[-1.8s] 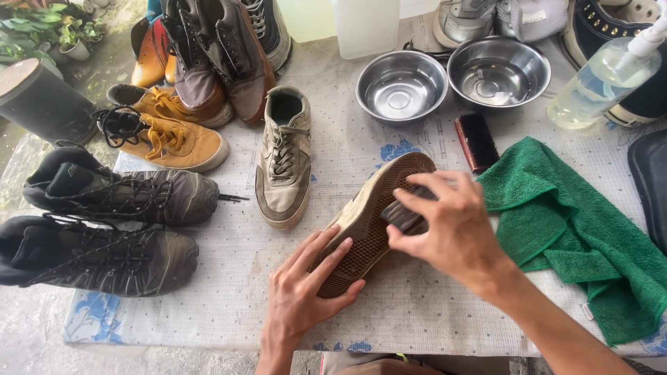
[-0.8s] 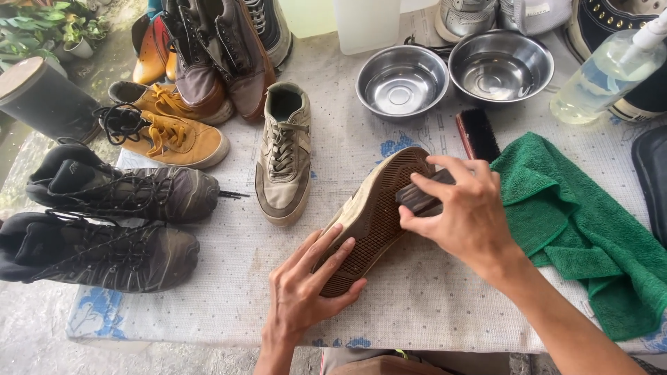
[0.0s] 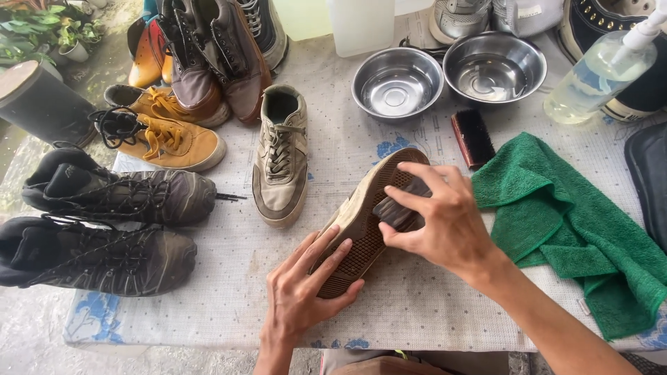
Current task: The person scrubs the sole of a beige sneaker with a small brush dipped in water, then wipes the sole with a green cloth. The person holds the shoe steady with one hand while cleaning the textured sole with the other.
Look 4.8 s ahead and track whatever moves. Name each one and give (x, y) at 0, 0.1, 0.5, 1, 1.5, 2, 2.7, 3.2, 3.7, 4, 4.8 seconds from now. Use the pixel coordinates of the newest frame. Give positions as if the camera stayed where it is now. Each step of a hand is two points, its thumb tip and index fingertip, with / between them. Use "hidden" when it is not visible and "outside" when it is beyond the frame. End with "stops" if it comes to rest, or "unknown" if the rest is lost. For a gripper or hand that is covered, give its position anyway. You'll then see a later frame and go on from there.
small dark brown scrub brush: (402, 204) (422, 187) (421, 174) (407, 204) (413, 175) (392, 200) (384, 198) (390, 192) (422, 155) (416, 159) (406, 157)
left hand: (362, 278)/(349, 243) (361, 276)/(349, 241) (353, 272)/(338, 229) stops
right hand: (381, 229)/(388, 189) (398, 210)/(409, 174) (404, 201)/(407, 164) (398, 240)/(387, 203) (397, 202)/(404, 163) (377, 231)/(378, 187) (369, 226)/(368, 181) (373, 220)/(371, 178) (399, 170)/(415, 137) (393, 180)/(408, 142) (379, 185)/(387, 145)

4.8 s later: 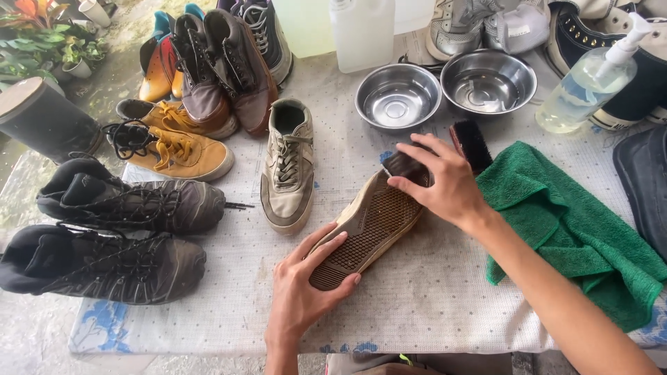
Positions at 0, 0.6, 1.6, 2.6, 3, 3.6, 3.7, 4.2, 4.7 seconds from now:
small dark brown scrub brush: (409, 166) (390, 183) (412, 155) (408, 158) (398, 160) (398, 159) (387, 173) (390, 168) (402, 161)
right hand: (384, 192)/(390, 154) (369, 213)/(379, 170) (385, 170)/(403, 146) (385, 174)/(402, 145) (377, 179)/(391, 149) (378, 175)/(391, 147) (366, 193)/(374, 163) (369, 184)/(378, 156) (381, 176)/(395, 148)

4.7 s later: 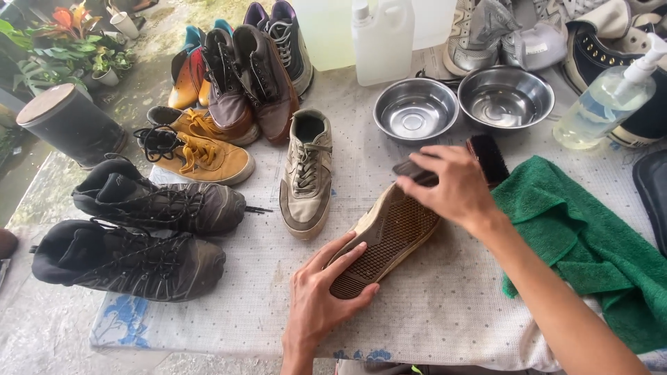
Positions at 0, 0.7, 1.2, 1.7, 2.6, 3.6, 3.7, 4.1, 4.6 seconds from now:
small dark brown scrub brush: (420, 170) (419, 169) (436, 161) (396, 188) (399, 187) (404, 176) (399, 185) (392, 197) (401, 184)
right hand: (399, 184)/(413, 157) (398, 181)/(411, 158) (416, 170)/(430, 152) (381, 210)/(385, 177) (385, 208)/(386, 178) (387, 196)/(390, 167) (383, 203)/(383, 176) (380, 221)/(376, 188) (385, 204)/(385, 176)

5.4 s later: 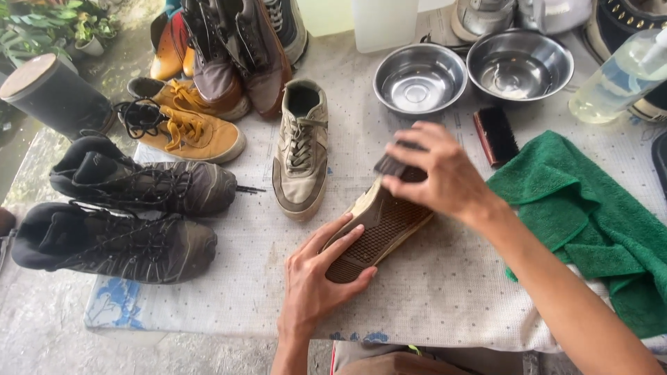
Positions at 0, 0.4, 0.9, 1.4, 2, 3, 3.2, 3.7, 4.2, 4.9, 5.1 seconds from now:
small dark brown scrub brush: (402, 161) (400, 164) (404, 155) (392, 174) (395, 171) (394, 178) (398, 170) (409, 152) (408, 174) (442, 182) (436, 194)
right hand: (386, 184)/(389, 150) (383, 185)/(385, 154) (383, 175)/(387, 146) (379, 203)/(375, 167) (378, 197)/(381, 165) (384, 207)/(378, 169) (381, 195)/(381, 161) (393, 174)/(397, 140) (402, 206)/(396, 166) (427, 211)/(431, 168) (422, 223)/(423, 182)

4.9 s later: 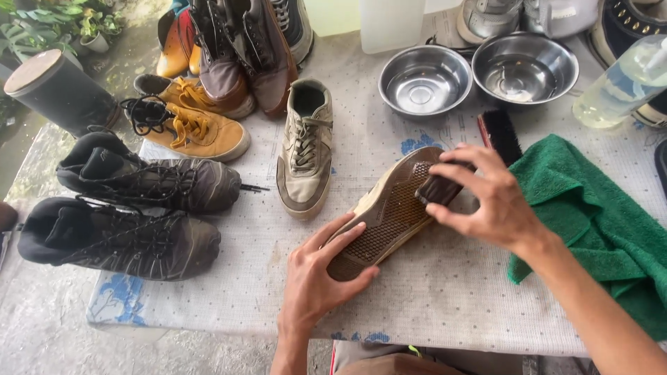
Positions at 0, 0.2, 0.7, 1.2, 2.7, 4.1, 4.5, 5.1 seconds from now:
small dark brown scrub brush: (444, 183) (438, 195) (438, 198) (462, 180) (446, 181) (436, 192) (453, 177) (441, 188)
left hand: (377, 270)/(363, 225) (376, 270)/(362, 223) (373, 261)/(357, 215) (370, 259)/(356, 215) (356, 237)/(348, 209) stops
right hand: (429, 212)/(433, 170) (423, 224)/(426, 183) (421, 230)/(428, 186) (437, 206)/(451, 170) (427, 207)/(436, 169) (423, 229)/(423, 185) (437, 206)/(441, 168) (424, 219)/(424, 179)

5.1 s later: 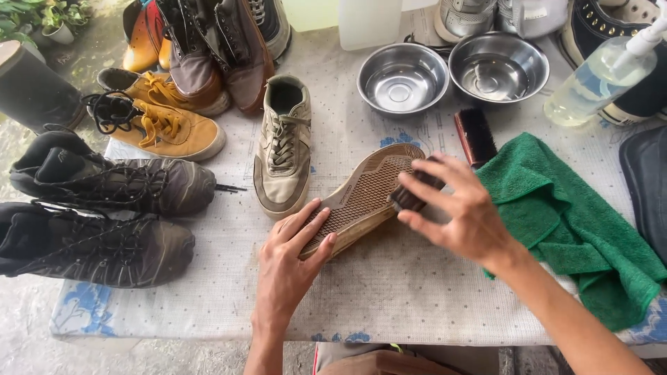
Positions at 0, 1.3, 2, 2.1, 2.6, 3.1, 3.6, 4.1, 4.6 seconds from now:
small dark brown scrub brush: (419, 187) (423, 176) (420, 162) (429, 154) (429, 167) (446, 158) (426, 155) (401, 183) (408, 174)
left hand: (335, 238)/(327, 209) (334, 239)/(325, 208) (333, 236)/(326, 208) (332, 236)/(325, 207) (332, 237)/(326, 209) (342, 254)/(329, 219) stops
right hand: (403, 219)/(402, 178) (422, 210)/(408, 178) (417, 192)/(406, 157) (423, 183)/(417, 148) (433, 194)/(418, 161) (450, 178)/(438, 148) (418, 175)/(414, 147) (384, 208)/(385, 170) (382, 185)/(398, 153)

